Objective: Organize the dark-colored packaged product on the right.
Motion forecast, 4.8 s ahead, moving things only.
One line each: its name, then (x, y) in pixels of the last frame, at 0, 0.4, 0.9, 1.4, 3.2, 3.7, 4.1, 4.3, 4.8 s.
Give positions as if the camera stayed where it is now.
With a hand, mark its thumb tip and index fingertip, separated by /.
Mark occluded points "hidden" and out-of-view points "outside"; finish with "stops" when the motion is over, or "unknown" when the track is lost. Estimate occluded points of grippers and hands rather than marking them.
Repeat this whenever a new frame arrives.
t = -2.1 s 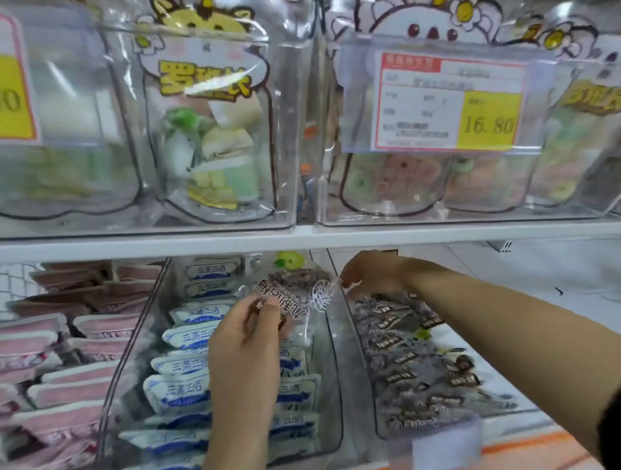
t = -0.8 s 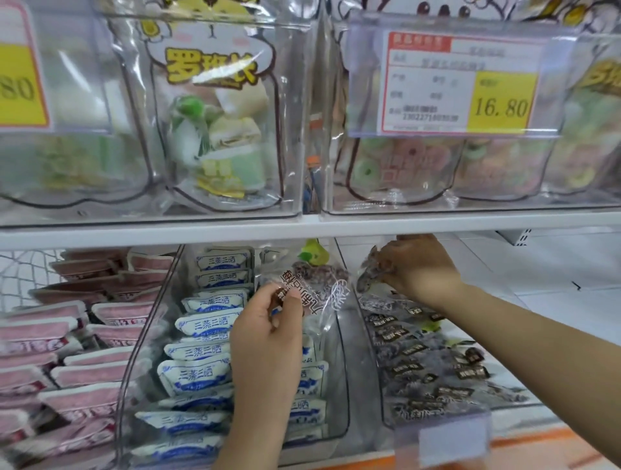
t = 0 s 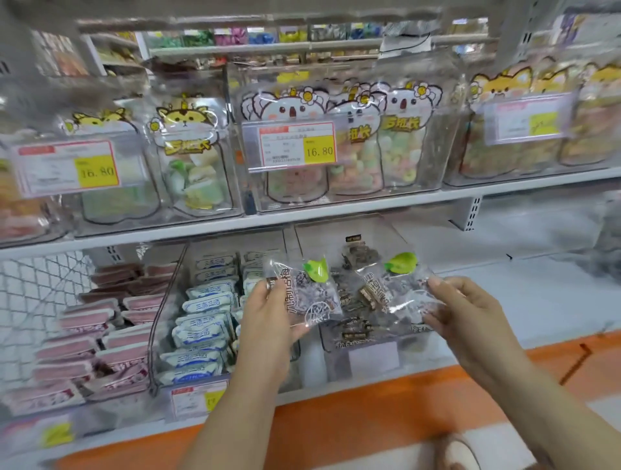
clear packet of dark plums with green fruit print: (307, 292) (352, 306) (381, 327) (296, 268) (346, 256) (336, 262) stops
clear packet of dark plums with green fruit print: (400, 288) (388, 315) (385, 342) (293, 275) (386, 261) (389, 263) (389, 263) (388, 262) (379, 259)
left hand: (282, 274)/(289, 266) (365, 281)/(348, 287) (392, 332)/(376, 316) (301, 263)/(288, 256) (338, 268)/(344, 265) (310, 283)/(325, 265) (316, 255)/(319, 254) (309, 247)/(314, 258) (324, 259)/(335, 256)
right hand: (425, 280)/(441, 289) (391, 300)/(381, 295) (385, 320)/(397, 295) (361, 273)/(354, 270) (402, 240)/(403, 245) (402, 241)/(404, 245) (401, 243)/(402, 246) (399, 241)/(401, 246) (382, 244)/(389, 248)

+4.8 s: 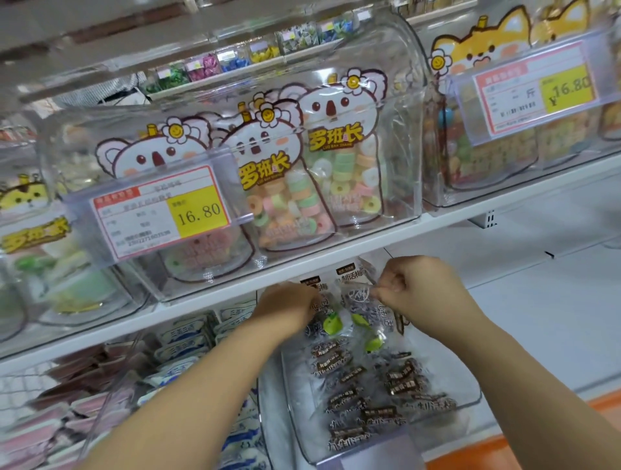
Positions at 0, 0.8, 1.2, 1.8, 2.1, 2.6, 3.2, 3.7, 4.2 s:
clear packet of dark plums with green fruit print: (321, 315) (306, 324) (289, 335) hidden hidden hidden hidden hidden hidden
clear packet of dark plums with green fruit print: hidden hidden hidden hidden hidden (383, 335) (387, 324) (402, 311) (416, 307)
left hand: (309, 307)/(323, 300) (277, 336)/(287, 317) (275, 339)/(285, 319) (278, 340)/(289, 322) (279, 341)/(290, 321) (366, 351)/(363, 335) (357, 311)/(360, 312) (351, 318)/(369, 311) (402, 352)/(418, 321)
right hand: (370, 287)/(379, 292) (299, 314)/(297, 314) (323, 369)/(313, 341) (320, 340)/(313, 320) (335, 316)/(328, 301) (417, 308)/(409, 301) (427, 306)/(415, 306) (449, 268)/(430, 284) (433, 302)/(436, 267)

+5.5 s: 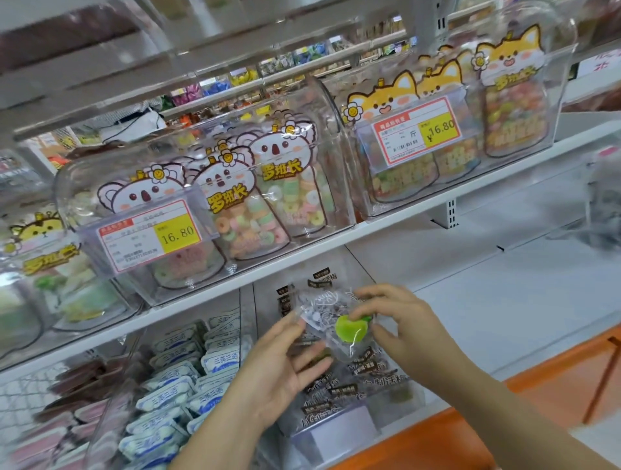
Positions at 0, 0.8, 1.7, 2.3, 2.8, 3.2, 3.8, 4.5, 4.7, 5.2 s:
clear packet of dark plums with green fruit print: (337, 321) (349, 342) (425, 266) (426, 268) (420, 270) (425, 266) (413, 318) (398, 339) (427, 274) (431, 271)
clear packet of dark plums with green fruit print: hidden hidden hidden (341, 282) (349, 290) (348, 304) (322, 328) (371, 333) hidden hidden
left hand: (312, 322)/(316, 310) (326, 316)/(324, 291) (347, 282)/(338, 264) (349, 297)/(353, 294) (347, 290)/(343, 291) (345, 266)/(347, 280) (307, 306)/(318, 297) (365, 280)/(394, 293) (330, 260)/(350, 268) (346, 314)/(337, 291)
right hand: (370, 323)/(345, 322) (357, 322)/(344, 322) (410, 269)/(429, 260) (416, 265)/(428, 261) (409, 266)/(419, 262) (413, 262)/(419, 261) (406, 332)/(422, 329) (388, 344)/(375, 323) (413, 278)/(419, 283) (423, 270)/(422, 272)

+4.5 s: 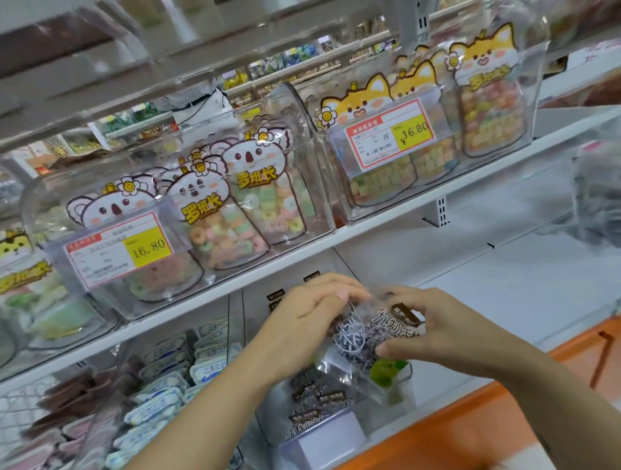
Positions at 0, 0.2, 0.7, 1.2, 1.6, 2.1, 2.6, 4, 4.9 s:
clear packet of dark plums with green fruit print: (380, 344) (410, 277) (418, 273) (426, 269) (404, 291) (356, 377) (444, 264) (412, 275) (410, 273)
clear packet of dark plums with green fruit print: hidden (327, 294) (333, 298) (329, 300) (312, 326) (329, 367) hidden hidden hidden
clear packet of dark plums with green fruit print: hidden hidden hidden hidden hidden hidden hidden (325, 297) (320, 282)
left hand: (346, 286)/(376, 297) (313, 265)/(333, 272) (336, 318)/(328, 294) (310, 278)/(318, 287) (295, 307)/(295, 290) (339, 312)/(340, 309) (339, 306)/(344, 300) (327, 286)/(339, 270) (297, 284)/(303, 280)
right hand: (371, 350)/(359, 328) (395, 281)/(404, 285) (410, 271)/(409, 273) (420, 267)/(418, 268) (395, 292)/(396, 291) (346, 385)/(349, 368) (437, 260)/(439, 268) (406, 269)/(413, 278) (405, 266)/(412, 276)

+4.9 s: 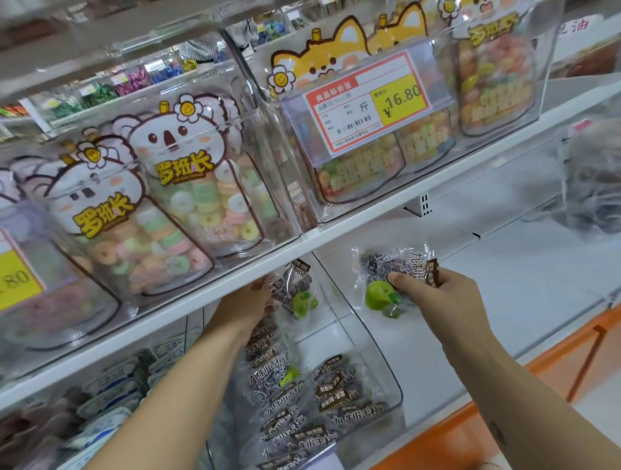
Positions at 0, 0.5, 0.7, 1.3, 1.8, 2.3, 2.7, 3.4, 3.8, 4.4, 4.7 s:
clear packet of dark plums with green fruit print: (396, 279) (395, 284) (394, 283) (394, 283) (386, 283) (279, 341) (278, 326) (294, 336) (291, 338) (283, 346) (283, 346)
clear packet of dark plums with green fruit print: (293, 289) (312, 303) (316, 305) (306, 306) (300, 305) (237, 350) hidden hidden hidden hidden hidden
left hand: (266, 292)/(274, 287) (292, 284)/(299, 282) (323, 288)/(315, 281) (302, 302)/(298, 285) (301, 293)/(294, 282) (255, 373)/(254, 338) (244, 353)/(253, 336) (220, 352)/(236, 340) (239, 354)/(249, 321) outside/(278, 403) (266, 409)/(252, 381)
right hand: (390, 270)/(398, 282) (389, 274)/(395, 285) (387, 273)/(394, 286) (388, 276)/(397, 292) (375, 286)/(389, 284) (310, 361)/(304, 332) (305, 328)/(287, 308) (315, 337)/(282, 303) (292, 337)/(264, 300) (342, 414)/(327, 391) (317, 347)/(305, 341)

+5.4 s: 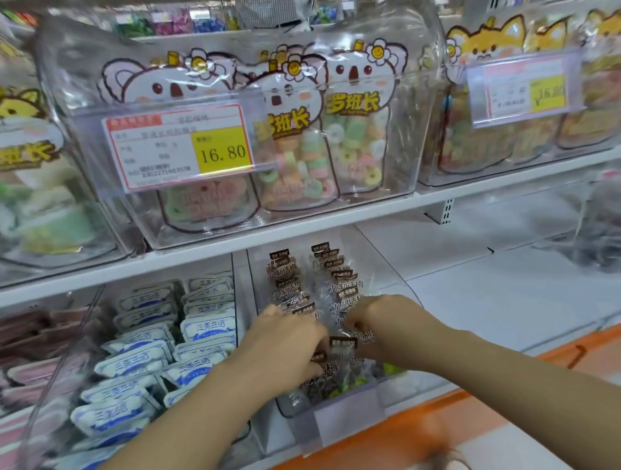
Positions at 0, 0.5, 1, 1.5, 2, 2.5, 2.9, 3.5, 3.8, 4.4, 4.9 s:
left hand: (329, 361)/(327, 337) (323, 374)/(311, 359) (322, 379)/(309, 351) (330, 373)/(316, 353) (384, 335)/(368, 329) (294, 356)/(315, 293) (326, 366)/(324, 294) (359, 289)/(353, 282) (362, 273)/(354, 254) (356, 268)/(344, 249) (308, 349)/(305, 331)
right hand: (349, 346)/(339, 322) (355, 335)/(358, 338) (339, 325)/(321, 308) (376, 327)/(343, 308) (390, 344)/(368, 314) (358, 348)/(327, 294) (359, 348)/(334, 288) (372, 344)/(363, 335) (372, 332)/(362, 327) (373, 328)/(359, 320) (346, 339)/(318, 302)

